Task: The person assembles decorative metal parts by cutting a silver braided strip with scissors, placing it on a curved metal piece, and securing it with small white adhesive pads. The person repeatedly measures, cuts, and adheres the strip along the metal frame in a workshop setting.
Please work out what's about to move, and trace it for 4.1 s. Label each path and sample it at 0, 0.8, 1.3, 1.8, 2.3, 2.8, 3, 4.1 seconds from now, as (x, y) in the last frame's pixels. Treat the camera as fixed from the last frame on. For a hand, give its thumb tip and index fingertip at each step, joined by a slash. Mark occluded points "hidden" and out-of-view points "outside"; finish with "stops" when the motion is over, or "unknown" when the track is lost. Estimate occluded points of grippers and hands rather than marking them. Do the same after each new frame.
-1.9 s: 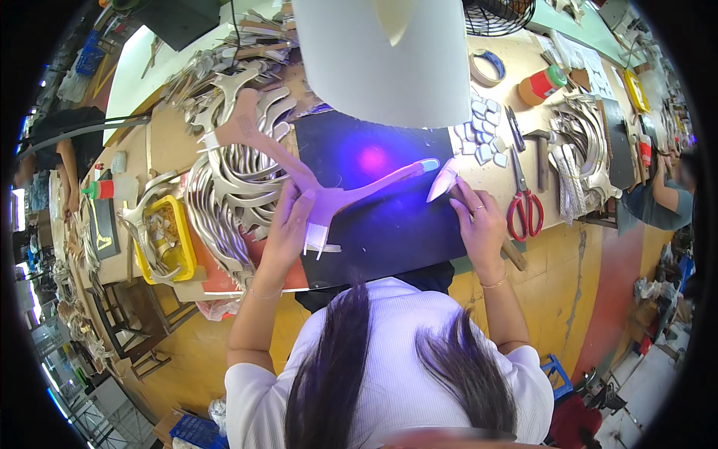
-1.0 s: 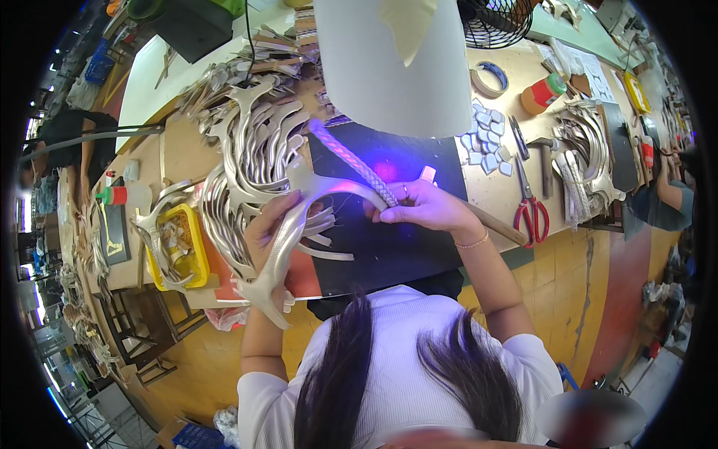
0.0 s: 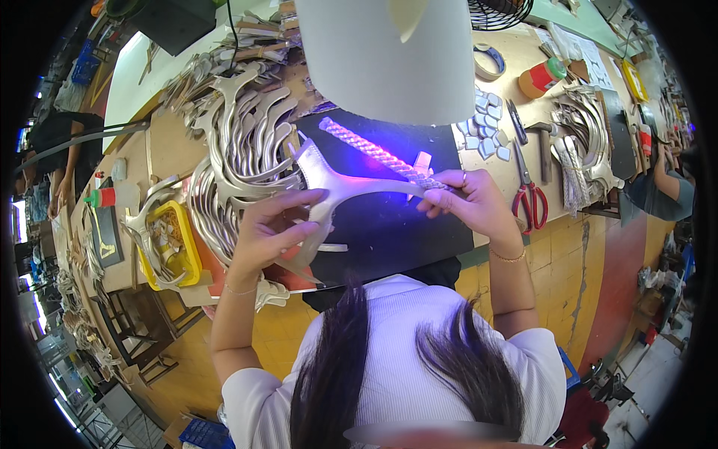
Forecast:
Y-shaped metallic piece with braided strip attached: (331, 187) (457, 225) (581, 207) (584, 179) (600, 175) stops
Y-shaped metallic piece: hidden hidden hidden hidden hidden (198, 182) (204, 175) (325, 185)
left hand: (313, 227)/(316, 185) (402, 245)/(412, 213) (396, 217)/(398, 173) (365, 208)/(369, 179) (236, 175)/(241, 170) (197, 189)/(185, 189) (197, 176)/(192, 172) (370, 176)/(376, 159)
right hand: (425, 195)/(417, 190) (459, 243)/(448, 220) (584, 216)/(579, 211) (576, 191)/(570, 183) (504, 186)/(508, 177) (443, 191)/(444, 174) (439, 194)/(441, 173) (436, 149)/(438, 130)

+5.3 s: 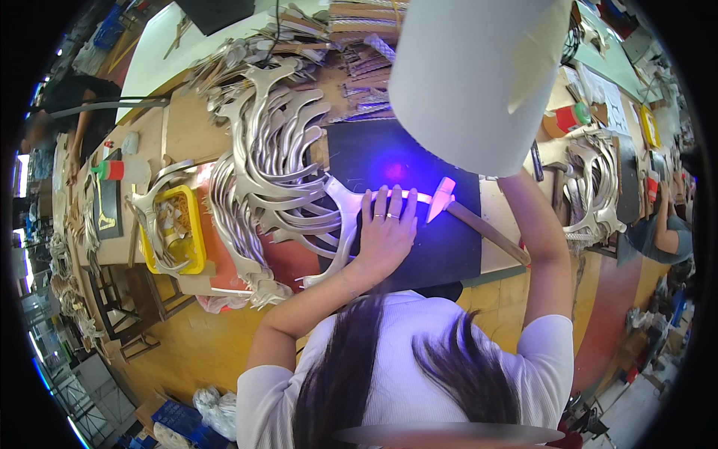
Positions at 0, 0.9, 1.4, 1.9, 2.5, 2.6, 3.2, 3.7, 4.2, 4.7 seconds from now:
wooden-handled hammer with shiny head: (472, 221) (472, 221) (468, 214) (483, 174) hidden hidden hidden hidden hidden hidden
silver braided strip: hidden (500, 63) (486, 197) (491, 171) (387, 172) (386, 172) (380, 179) stops
left hand: (412, 222)/(412, 193) (420, 128)/(417, 116) (411, 178)/(412, 168) (399, 222)/(413, 196) (405, 234)/(414, 205) (405, 235)/(415, 205) (402, 235)/(418, 208) (404, 236)/(417, 207) (409, 220)/(418, 205) (407, 228)/(416, 203)
right hand: (446, 115)/(449, 90) (476, 95)/(479, 84) (481, 208)/(473, 207) (474, 182)/(468, 176) (406, 185)/(405, 175) (404, 185)/(403, 176) (406, 181)/(403, 175) (433, 187)/(429, 179) (432, 199)/(428, 192) (434, 199)/(428, 194)

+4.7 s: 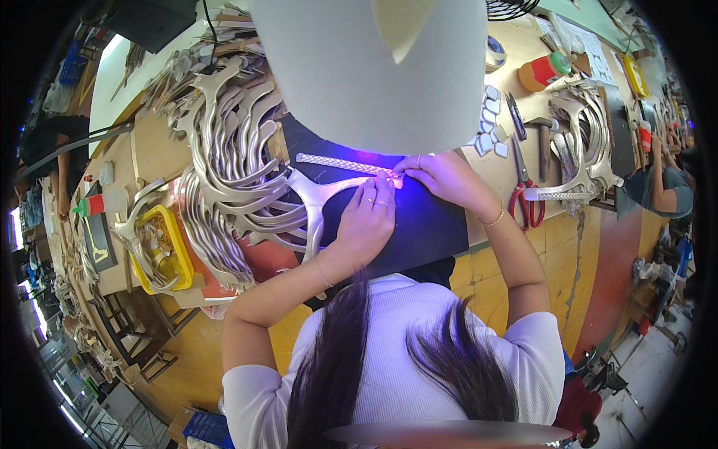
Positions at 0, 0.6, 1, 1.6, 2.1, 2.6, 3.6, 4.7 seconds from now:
small white adhesive pad: hidden hidden hidden hidden (486, 141) (493, 140) (400, 181) (402, 180)
left hand: (384, 209)/(389, 181) (382, 188)/(387, 176) stops
right hand: (407, 174)/(400, 170) (408, 175)/(400, 169) (410, 179)/(401, 172) (485, 155)/(483, 150) (483, 143)/(487, 132) (490, 144)/(498, 140) (407, 185)/(406, 178) (408, 188)/(408, 181)

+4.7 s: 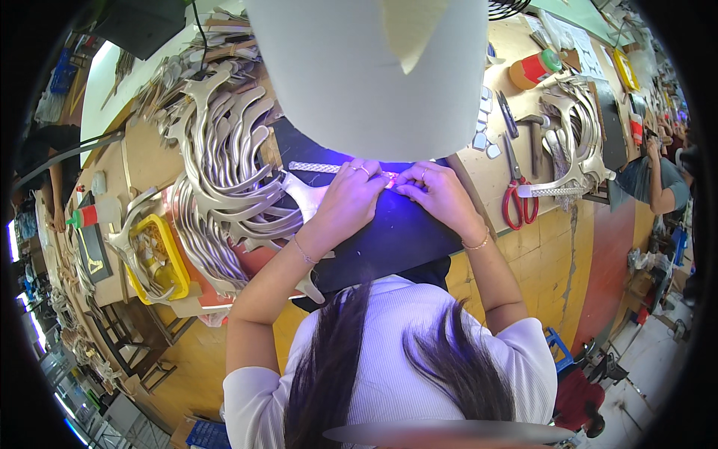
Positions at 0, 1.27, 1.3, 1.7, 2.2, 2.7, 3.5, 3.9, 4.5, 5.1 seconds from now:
wooden-handled hammer with shiny head: (464, 180) (464, 180) (464, 180) (464, 180) (464, 180) (464, 180) (464, 180) (464, 180) (463, 174) (427, 207)
silver braided strip: (337, 169) (339, 175) (339, 175) (338, 171) (336, 173) (312, 170) hidden hidden (337, 171) (336, 170)
right hand: (402, 189)/(402, 182) (399, 191)/(404, 183) (400, 191)/(404, 183) (400, 186)/(407, 179) (398, 183)/(407, 176) (399, 186)/(405, 176) (400, 191)/(401, 175) (400, 192)/(399, 178) (429, 151)/(425, 126) (418, 205)/(412, 175)

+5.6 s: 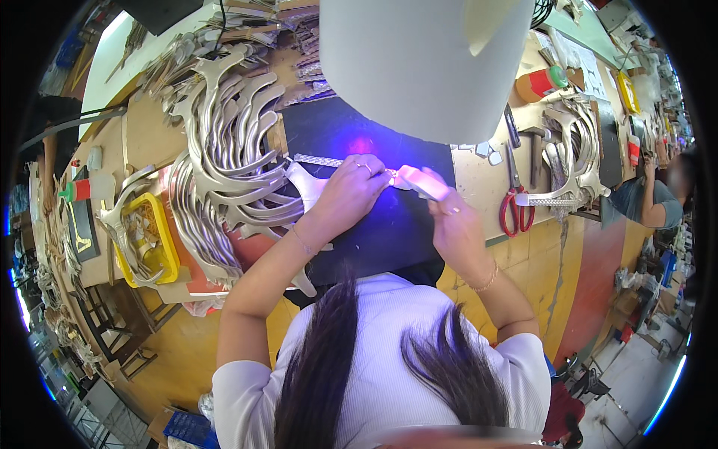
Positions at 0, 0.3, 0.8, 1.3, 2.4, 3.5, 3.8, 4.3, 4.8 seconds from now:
wooden-handled hammer with shiny head: (439, 198) (442, 190) (426, 185) (452, 184) (476, 182) (434, 186) (430, 188) (445, 193) (445, 187)
Y-shaped metallic piece: (311, 189) (311, 188) (309, 187) (309, 188) (321, 175) stops
silver braided strip: (339, 164) (339, 163) (338, 163) (340, 163) (362, 147) (362, 185) stops
small white adhesive pad: (402, 180) (404, 181) (404, 182) (405, 181) (415, 168) (411, 178) stops
left hand: (384, 186)/(388, 176) (384, 186)/(387, 176) (384, 189)/(386, 180) (385, 190)/(386, 179) (324, 185)/(348, 163) (319, 150)/(321, 132) stops
right hand: (424, 201)/(421, 171) (429, 192)/(429, 165) (424, 182)/(418, 163) (437, 185)/(435, 160) (475, 181)/(466, 177) (425, 188)/(423, 160) (423, 191)/(421, 164) (428, 192)/(429, 164) (430, 192)/(431, 163)

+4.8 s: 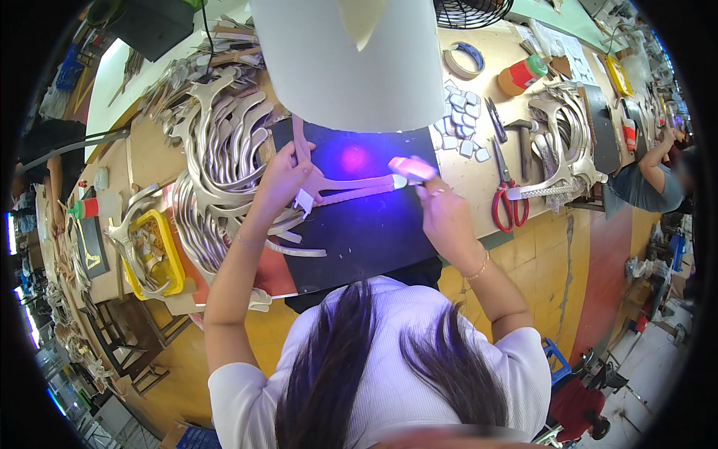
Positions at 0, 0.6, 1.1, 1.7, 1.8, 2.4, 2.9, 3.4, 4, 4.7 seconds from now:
wooden-handled hammer with shiny head: (429, 186) (434, 201) (445, 183) (439, 186) stops
Y-shaped metallic piece: (314, 181) (314, 182) (310, 186) (314, 188) (313, 185) (295, 172) (285, 161) (282, 160) (284, 161) (289, 160)
silver braided strip: (352, 194) (352, 195) (344, 207) (360, 204) (360, 200) (361, 184) (331, 194) (321, 209) (321, 209) (328, 204)
small white adhesive pad: (399, 181) (398, 181) (399, 195) (401, 201) (403, 199) (396, 185) (378, 208) (365, 216) (369, 217) (373, 208)
red-handled scissors: (506, 186) (506, 186) (506, 186) (505, 185) (504, 185) (503, 202) (430, 231) (417, 236) (421, 241) (464, 201)
left hand: (308, 162)/(312, 146) (309, 164)/(312, 148) (299, 160)/(281, 129) (374, 211)/(381, 194) (375, 207)/(382, 193) (365, 192)/(364, 178) (357, 212)/(345, 198) (347, 216)/(333, 212) (353, 214)/(334, 212) (357, 208)/(340, 208)
right hand: (416, 192)/(414, 165) (415, 204)/(412, 175) (436, 185)/(440, 154) (503, 206)/(509, 195) (508, 211)/(515, 199) (495, 215)/(495, 199) (445, 266)/(417, 242) (428, 272)/(408, 251) (413, 276)/(430, 250) (441, 218)/(456, 211)

